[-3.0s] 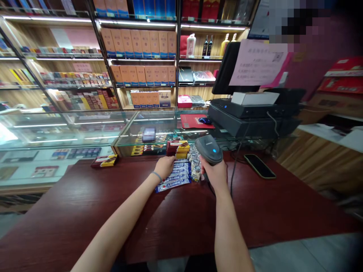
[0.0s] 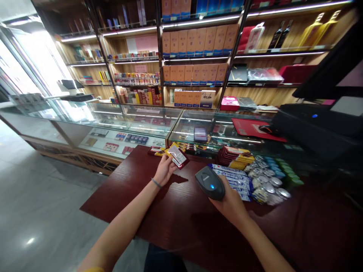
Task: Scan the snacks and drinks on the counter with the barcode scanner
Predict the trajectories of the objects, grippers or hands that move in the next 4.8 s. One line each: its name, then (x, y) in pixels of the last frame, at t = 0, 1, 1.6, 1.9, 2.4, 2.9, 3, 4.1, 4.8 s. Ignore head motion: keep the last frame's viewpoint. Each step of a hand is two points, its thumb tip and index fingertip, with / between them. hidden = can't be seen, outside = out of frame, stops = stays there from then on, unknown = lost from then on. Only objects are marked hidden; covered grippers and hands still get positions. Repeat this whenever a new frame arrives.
black handheld barcode scanner: (210, 184) (244, 172) (305, 178) (316, 179) (312, 174) (264, 161) (253, 158) (220, 172) (222, 175)
red and yellow snack packet: (176, 156) (181, 147) (243, 141) (246, 150) (250, 151) (242, 150) stops
red and yellow snack packet: (159, 151) (159, 151) (159, 151) (159, 151) (159, 151) (159, 151) (160, 149) (162, 148) (182, 154)
left hand: (174, 155)/(171, 155) (176, 149)/(181, 145) (246, 150)/(239, 142) (240, 156)/(245, 150) (244, 158)/(249, 151) (184, 151)/(184, 144) (170, 152)/(170, 146) (159, 150)/(160, 148) (180, 157)/(178, 156)
right hand: (210, 193)/(212, 179) (242, 184)/(244, 168) (295, 186)/(297, 173) (304, 185)/(305, 172) (301, 183)/(308, 173) unknown

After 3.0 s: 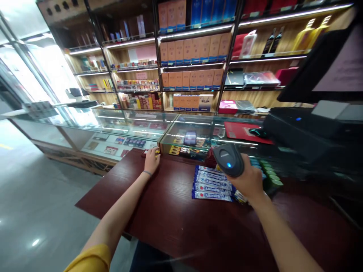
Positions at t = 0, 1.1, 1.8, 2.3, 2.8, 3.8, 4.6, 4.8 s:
black handheld barcode scanner: (229, 159) (200, 172) (203, 175) (205, 175) (244, 160) (305, 161) (251, 163) (219, 169)
red and yellow snack packet: (152, 152) (154, 151) (171, 156) (173, 155) (182, 148) (228, 151) (222, 151) (222, 151)
left hand: (160, 155)/(160, 149) (150, 152)/(151, 151) (168, 159)/(166, 158) (172, 159)/(167, 155) (181, 150)/(180, 149) (234, 160)/(235, 156) (180, 159)/(180, 151) (165, 158)/(165, 151)
right hand: (225, 168)/(232, 157) (196, 181)/(198, 172) (200, 185)/(202, 173) (203, 185)/(203, 173) (234, 168)/(238, 161) (288, 167)/(292, 174) (235, 170)/(241, 183) (210, 177)/(216, 184)

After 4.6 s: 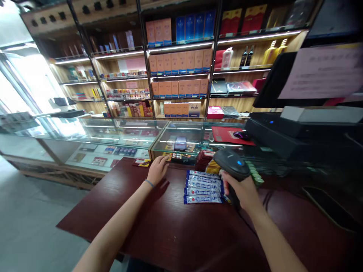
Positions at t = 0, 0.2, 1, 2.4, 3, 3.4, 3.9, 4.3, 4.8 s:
black handheld barcode scanner: (231, 164) (206, 172) (195, 179) (193, 181) (195, 181) (223, 164) (267, 160) (281, 161) (280, 161)
red and yellow snack packet: (142, 162) (142, 162) (146, 164) (159, 160) (159, 159) (168, 150) (205, 142) (218, 152) (217, 153)
left hand: (170, 165)/(169, 157) (156, 165)/(156, 158) (153, 169)/(152, 164) (147, 159)/(152, 157) (156, 162)/(152, 157) (164, 151)/(161, 149) (206, 144)/(209, 141) (222, 156)/(226, 154) (221, 161)/(226, 156)
right hand: (219, 172)/(225, 183) (198, 180)/(204, 187) (188, 186)/(191, 183) (188, 189)/(192, 179) (192, 191)/(192, 179) (214, 172)/(218, 172) (253, 165)/(259, 169) (265, 165)/(270, 170) (264, 165)/(268, 170)

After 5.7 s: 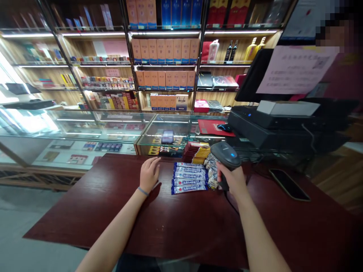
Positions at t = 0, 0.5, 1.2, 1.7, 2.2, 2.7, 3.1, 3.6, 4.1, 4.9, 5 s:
black handheld barcode scanner: (226, 156) (220, 157) (249, 154) (250, 154) (240, 155) (183, 176) (179, 182) (183, 176) (190, 172) (193, 174) (193, 173)
red and yellow snack packet: (198, 144) (198, 144) (203, 144) (203, 145) (171, 150) (148, 158) (147, 158) (141, 154) (125, 159) (129, 157) (129, 157)
left hand: (158, 164)/(161, 158) (159, 165)/(161, 158) (203, 154)/(210, 146) (204, 154)/(211, 149) (169, 152)/(166, 146) (146, 159)/(142, 160) (144, 160)/(141, 162) (138, 156)/(134, 155) (125, 163)/(131, 158) (133, 163)/(135, 159) (134, 163)/(135, 159)
right hand: (215, 162)/(219, 172) (209, 163)/(213, 170) (236, 158)/(239, 168) (238, 158)/(239, 166) (228, 160)/(230, 170) (181, 186)/(182, 174) (180, 192)/(176, 180) (181, 186)/(183, 176) (184, 180)/(189, 171) stops

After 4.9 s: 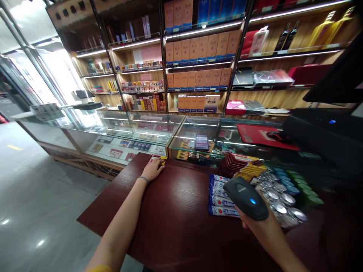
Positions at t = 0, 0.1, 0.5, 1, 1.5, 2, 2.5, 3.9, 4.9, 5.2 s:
black handheld barcode scanner: (247, 199) (246, 197) (291, 190) outside outside (358, 192) (287, 191) (240, 196) (249, 197) (249, 198)
red and yellow snack packet: (243, 159) (243, 159) (243, 159) (243, 159) (246, 160) (236, 160) (189, 163) (169, 152) (159, 158) (159, 158)
left hand: (164, 166)/(165, 162) (164, 166)/(165, 162) (166, 164)/(168, 158) (245, 174)/(248, 165) (262, 173)/(266, 168) (233, 163)/(235, 158) (190, 167)/(185, 167) (167, 157)/(163, 155) (160, 164)/(161, 162) (160, 164)/(161, 162)
right hand: (235, 205)/(240, 194) (234, 203)/(240, 195) (270, 194)/(274, 209) (326, 190)/(326, 211) (331, 192)/(330, 207) (324, 192)/(321, 208) (265, 197)/(269, 211) (236, 207)/(236, 193) (239, 206)/(245, 196) (238, 205)/(244, 199)

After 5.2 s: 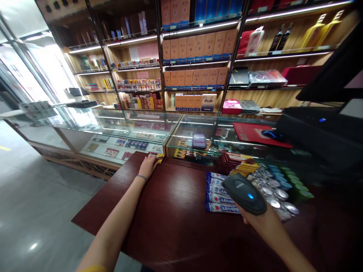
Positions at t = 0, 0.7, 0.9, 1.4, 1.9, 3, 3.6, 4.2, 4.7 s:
black handheld barcode scanner: (244, 194) (309, 183) (327, 184) (343, 186) (347, 186) (225, 198) (223, 201) (236, 194) (248, 192)
red and yellow snack packet: (237, 157) (237, 157) (237, 157) (241, 157) (243, 160) (177, 162) (177, 162) (165, 152) (156, 156)
left hand: (157, 163)/(159, 161) (162, 161)/(163, 155) (186, 158)/(189, 153) (245, 168)/(256, 160) (246, 171)/(257, 168) (176, 164)/(173, 163) (176, 165)/(172, 164) (165, 156)/(161, 156) (153, 158)/(156, 157)
right hand: (234, 201)/(240, 195) (286, 186)/(288, 202) (302, 186)/(301, 203) (315, 186)/(312, 199) (318, 187)/(315, 201) (223, 211)/(225, 193) (221, 214)/(219, 197) (230, 203)/(231, 191) (238, 200)/(243, 200)

